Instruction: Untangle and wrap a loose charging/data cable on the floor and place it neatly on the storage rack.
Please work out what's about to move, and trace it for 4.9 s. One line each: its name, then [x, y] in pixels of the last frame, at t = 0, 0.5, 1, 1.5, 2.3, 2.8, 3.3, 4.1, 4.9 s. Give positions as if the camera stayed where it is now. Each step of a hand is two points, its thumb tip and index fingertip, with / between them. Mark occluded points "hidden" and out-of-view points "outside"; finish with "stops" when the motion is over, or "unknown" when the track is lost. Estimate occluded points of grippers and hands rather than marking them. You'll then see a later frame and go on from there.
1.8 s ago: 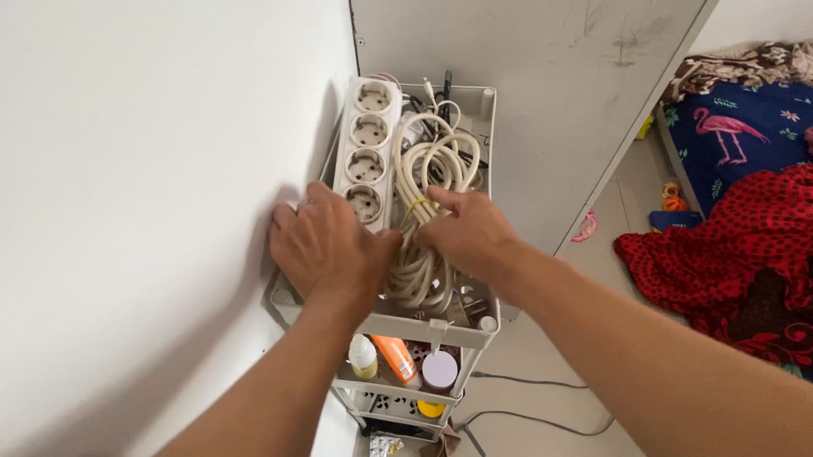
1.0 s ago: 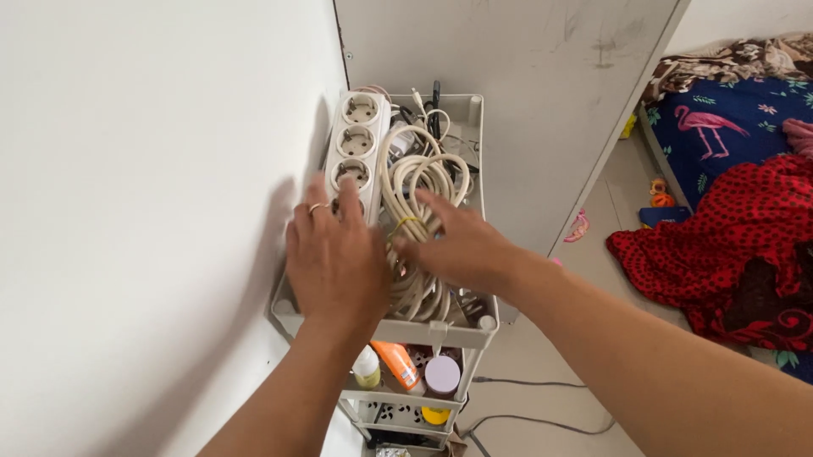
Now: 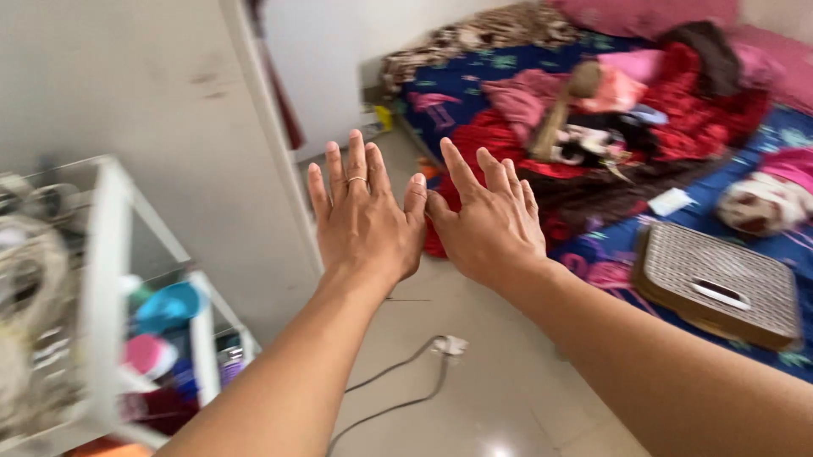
white remote control: [669, 201] [669, 201] [669, 201] [669, 201] [669, 201] [669, 201] [669, 201] [669, 201] [618, 198]
left hand: [418, 182]/[366, 145] [639, 139]/[584, 101] [665, 76]/[623, 53] [701, 74]/[661, 55] [686, 84]/[655, 77] [657, 109]/[635, 106] [637, 138]/[619, 137] [623, 183]/[605, 182] [609, 205]/[601, 213]
right hand: [425, 194]/[449, 138] [642, 154]/[669, 111] [664, 90]/[702, 63] [700, 82]/[737, 68] [681, 95]/[710, 96] [653, 120]/[673, 130] [635, 142]/[651, 154] [623, 183]/[630, 198] [614, 201]/[613, 209]

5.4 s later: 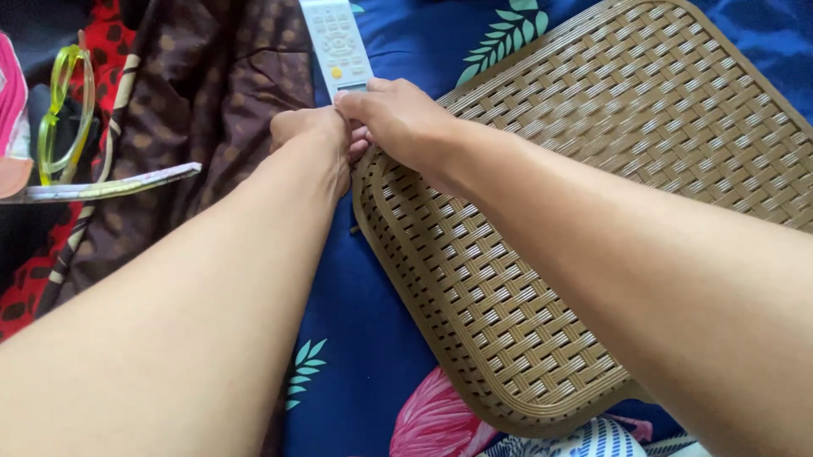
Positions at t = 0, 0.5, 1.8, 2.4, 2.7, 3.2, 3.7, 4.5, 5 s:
white remote control: [338, 46] [332, 72] hidden hidden hidden hidden hidden hidden hidden
right hand: [338, 97]/[327, 112] [347, 110]/[339, 124] unknown

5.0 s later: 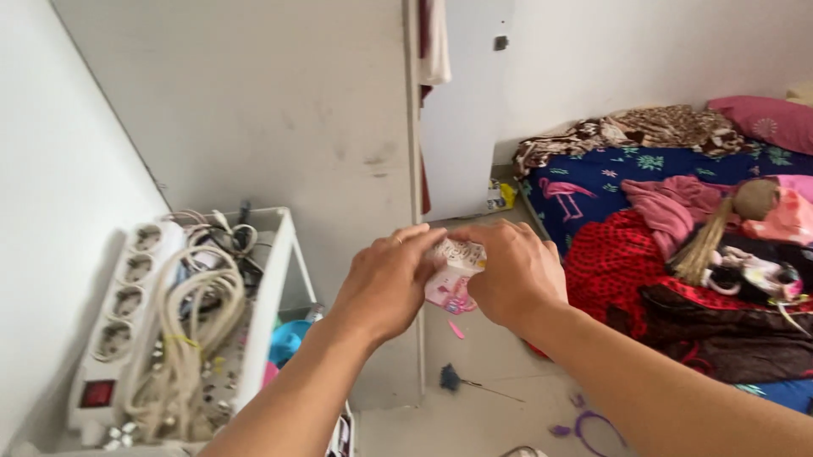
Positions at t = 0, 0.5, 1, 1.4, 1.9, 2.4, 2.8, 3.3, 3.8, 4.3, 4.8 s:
white remote control: [461, 255] [324, 245] [268, 222] [263, 215] [258, 217] [255, 218] [258, 222] [263, 224] [260, 232] [256, 233] [253, 232]
left hand: [435, 262]/[440, 233] [308, 271]/[307, 237] [263, 263]/[230, 236] [278, 250]/[233, 238] [245, 230]/[234, 226] [243, 225]/[248, 218] [246, 232]/[253, 219] [252, 243]/[258, 222] [231, 246]/[234, 223] [245, 253]/[257, 206] [238, 243]/[244, 233]
right hand: [480, 281]/[449, 232] [359, 265]/[333, 232] [299, 229]/[322, 185] [283, 222]/[280, 231] [266, 218]/[267, 234] [263, 216]/[281, 204] [266, 228]/[287, 215] [271, 237]/[273, 208] [266, 248]/[265, 217] [241, 261]/[250, 225] [236, 257]/[246, 234]

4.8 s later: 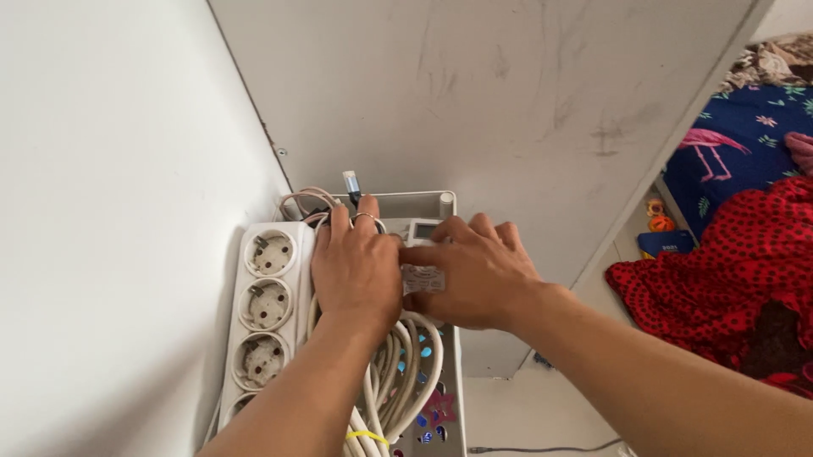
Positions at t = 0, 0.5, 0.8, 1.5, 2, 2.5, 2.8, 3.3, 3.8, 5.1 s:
white remote control: [423, 269] [434, 279] [421, 295] [421, 295] [421, 295] hidden hidden hidden hidden hidden
left hand: [389, 275]/[393, 257] [384, 302]/[404, 279] [407, 326]/[403, 297] outside/[500, 427] outside outside outside outside outside outside/[545, 446]
right hand: [404, 311]/[401, 263] [456, 327]/[431, 287] [468, 377]/[443, 332] outside outside outside outside outside outside outside/[590, 453]

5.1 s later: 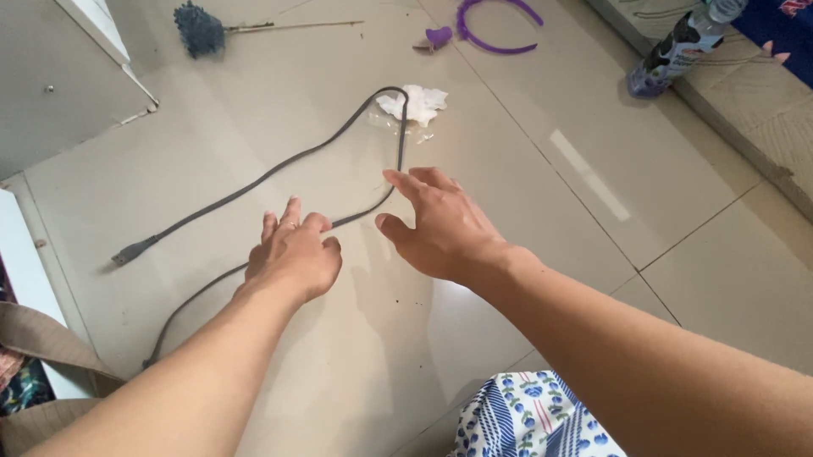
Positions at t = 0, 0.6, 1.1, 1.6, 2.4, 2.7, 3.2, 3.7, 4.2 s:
dark flat data cable: [356, 216] [356, 216] [338, 232] [424, 221] hidden hidden hidden hidden hidden
left hand: [325, 243]/[324, 222] [311, 261]/[304, 248] [328, 285]/[300, 252] [364, 239]/[373, 237] unknown
right hand: [383, 220]/[390, 172] [382, 218]/[391, 174] [390, 221]/[398, 182] [406, 229]/[403, 154] unknown

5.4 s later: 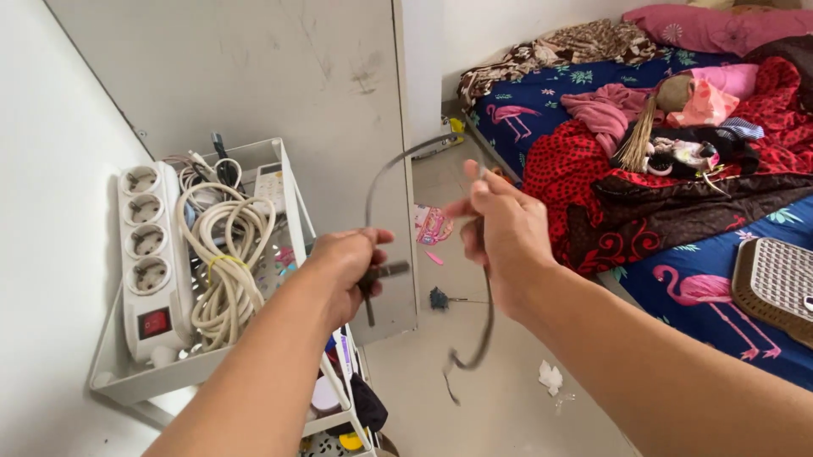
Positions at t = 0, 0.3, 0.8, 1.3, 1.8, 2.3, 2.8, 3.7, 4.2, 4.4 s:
dark flat data cable: [426, 143] [411, 115] [439, 112] [443, 124] [466, 97] [431, 119] [410, 208] [416, 239] [458, 241] [468, 250]
left hand: [370, 233]/[389, 240] [369, 213]/[375, 197] [414, 200]/[412, 173] [446, 190]/[447, 196] [450, 231]/[467, 230] [435, 215]/[446, 217] [356, 173]/[406, 183] [405, 219]/[428, 234] [506, 256]/[480, 305] [503, 243]/[509, 278]
right hand: [481, 186]/[465, 171] [460, 204]/[428, 216] [454, 219]/[451, 210] [480, 213]/[475, 219] [534, 125]/[516, 139] [489, 170]/[458, 183] [467, 238]/[437, 211] [468, 241]/[463, 237] [477, 231]/[462, 214] [470, 226]/[464, 235]

